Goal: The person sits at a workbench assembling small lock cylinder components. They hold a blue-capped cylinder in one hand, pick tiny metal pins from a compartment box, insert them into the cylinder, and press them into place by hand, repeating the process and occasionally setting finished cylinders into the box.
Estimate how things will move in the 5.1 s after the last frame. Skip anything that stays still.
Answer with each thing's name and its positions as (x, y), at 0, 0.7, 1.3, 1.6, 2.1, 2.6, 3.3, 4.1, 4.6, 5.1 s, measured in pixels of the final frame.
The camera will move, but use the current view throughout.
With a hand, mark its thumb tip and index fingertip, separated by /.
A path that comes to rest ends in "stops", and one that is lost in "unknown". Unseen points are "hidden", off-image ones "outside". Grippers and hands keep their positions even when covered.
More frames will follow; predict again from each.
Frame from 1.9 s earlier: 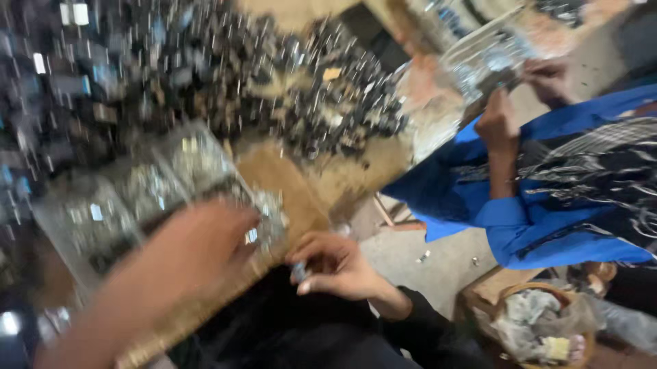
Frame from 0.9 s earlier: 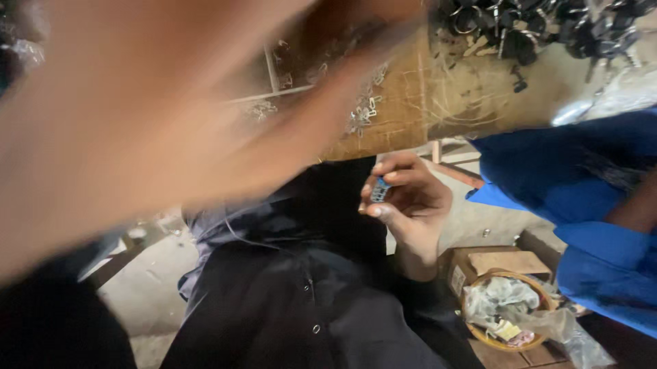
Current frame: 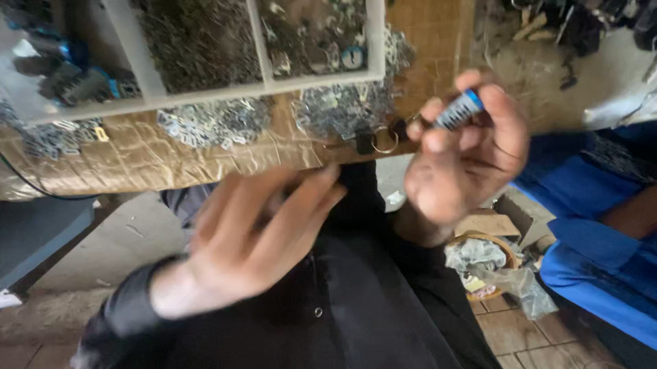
blue-capped lock cylinder: (459, 110) (244, 237) (258, 215) (264, 214) (258, 214) (240, 226) (337, 219) (344, 228) (348, 223) (317, 217)
left hand: (328, 181)/(322, 168) (172, 189)/(149, 170) (81, 223)/(85, 202) (68, 208)/(88, 191) (60, 209)/(78, 191) (176, 190)/(147, 151) (306, 227)/(310, 216) (291, 176)/(306, 154) (281, 171)/(290, 154) (258, 207)/(258, 202)
right hand: (434, 135)/(488, 107) (254, 253)/(246, 221) (256, 236)/(256, 203) (262, 235)/(260, 202) (255, 237)/(253, 203) (241, 249)/(239, 216) (329, 240)/(341, 205) (335, 251)/(348, 210) (338, 249)/(353, 206) (312, 240)/(321, 203)

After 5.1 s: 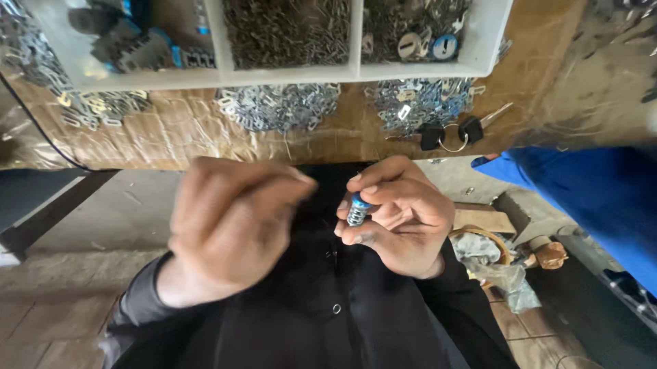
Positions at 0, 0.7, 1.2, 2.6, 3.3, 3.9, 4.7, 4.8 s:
blue-capped lock cylinder: (358, 209) (336, 189) (286, 211) (354, 219) (379, 221) (351, 208) (351, 211) (337, 203)
left hand: (301, 196)/(309, 193) (308, 217)/(304, 202) (222, 174)/(192, 143) (331, 240)/(339, 229) (318, 174)/(328, 164) (336, 219)/(335, 214) (262, 177)/(262, 171) (240, 173)/(241, 171)
right hand: (350, 232)/(364, 195) (333, 220)/(339, 181) (290, 235)/(283, 193) (356, 244)/(357, 208) (377, 249)/(386, 211) (352, 235)/(358, 195) (348, 237)/(358, 187) (335, 230)/(346, 178)

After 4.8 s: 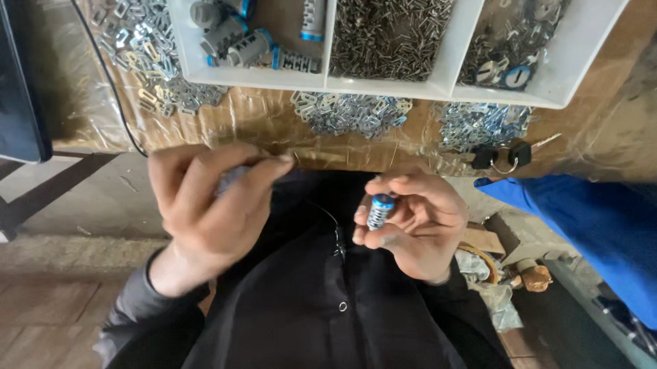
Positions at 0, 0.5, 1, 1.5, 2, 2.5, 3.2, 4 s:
blue-capped lock cylinder: (379, 211) (359, 209) (347, 231) (377, 210) (419, 221) (376, 208) (426, 245) (358, 167)
black-headed keys on a ring: (502, 158) (502, 158) (502, 158) (502, 158) (502, 158) (502, 158) (502, 158) (261, 179)
left hand: (289, 173)/(296, 171) (337, 231)/(334, 219) (338, 243)/(336, 230) (294, 184)/(299, 171) (337, 172)/(348, 153) (326, 203)/(332, 200) (410, 252)/(423, 209) (312, 188)/(282, 166)
right hand: (373, 238)/(391, 188) (354, 238)/(365, 196) (350, 254)/(349, 213) (399, 219)/(390, 198) (414, 248)/(430, 205) (374, 230)/(386, 191) (432, 275)/(444, 233) (381, 165)/(375, 147)

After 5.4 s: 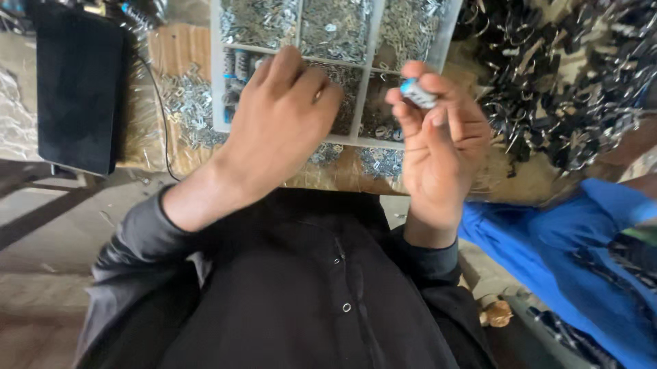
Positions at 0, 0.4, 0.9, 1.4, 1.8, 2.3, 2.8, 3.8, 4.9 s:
blue-capped lock cylinder: (418, 93) (375, 116) (384, 110) (363, 127) (350, 129) (337, 134) (339, 129) (326, 125) (323, 134)
left hand: (316, 108)/(317, 101) (333, 115)/(348, 100) (324, 113)/(321, 105) (354, 129)/(352, 106) (338, 131)/(334, 114) (324, 136)/(314, 120) (319, 132)/(315, 121) (304, 123)/(298, 114) (303, 141)/(296, 125)
right hand: (425, 111)/(426, 84) (357, 136)/(387, 104) (374, 130)/(396, 100) (361, 127)/(369, 105) (346, 127)/(354, 110) (328, 136)/(339, 118) (329, 135)/(337, 116) (323, 131)/(323, 107) (320, 136)/(318, 116)

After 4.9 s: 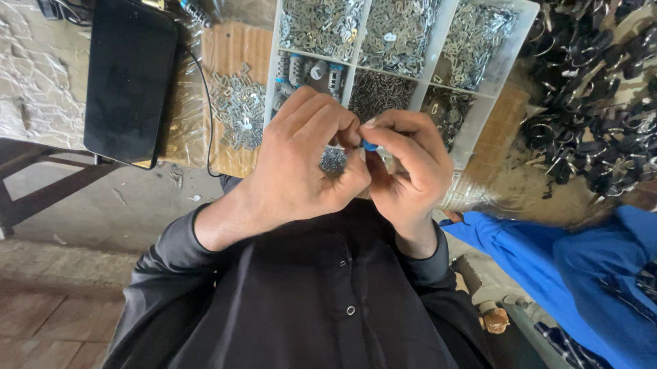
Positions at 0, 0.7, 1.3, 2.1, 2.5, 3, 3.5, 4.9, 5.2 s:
blue-capped lock cylinder: (370, 145) (369, 145) (318, 179) (304, 188) (301, 181) (137, 241) hidden hidden hidden
left hand: (351, 152)/(348, 135) (357, 152)/(353, 124) (306, 178)/(301, 161) (291, 193)/(277, 176) (287, 195)/(281, 163) (244, 209)/(206, 172) (333, 92)/(328, 68) (406, 144)/(406, 131) (401, 143)/(396, 134)
right hand: (364, 145)/(369, 127) (368, 144)/(374, 126) (313, 190)/(317, 155) (297, 202)/(299, 169) (294, 199)/(298, 159) (329, 192)/(347, 161) (437, 166)/(454, 149) (405, 160)/(435, 131) (401, 163)/(429, 132)

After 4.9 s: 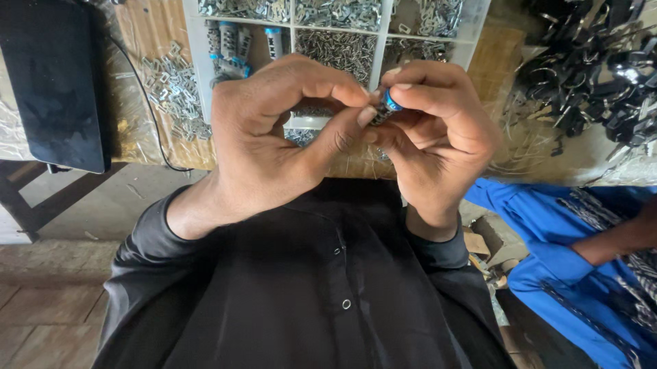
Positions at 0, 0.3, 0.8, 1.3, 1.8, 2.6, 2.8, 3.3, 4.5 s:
blue-capped lock cylinder: (384, 108) (378, 110) (373, 109) (366, 109) (371, 104) (407, 91) (409, 86) (383, 99) (389, 102)
left hand: (360, 111)/(355, 95) (355, 110)/(347, 100) (352, 111)/(334, 96) (345, 109)/(317, 109) (347, 104)/(323, 104) (336, 88)/(338, 81) (339, 72)/(346, 67) (369, 91)/(343, 75) (373, 94)/(347, 75)
right hand: (370, 129)/(400, 90) (364, 133)/(392, 93) (357, 125)/(383, 100) (352, 123)/(374, 99) (358, 121)/(385, 88) (381, 114)/(423, 68) (384, 108)/(425, 68) (361, 113)/(395, 85) (370, 107)/(404, 97)

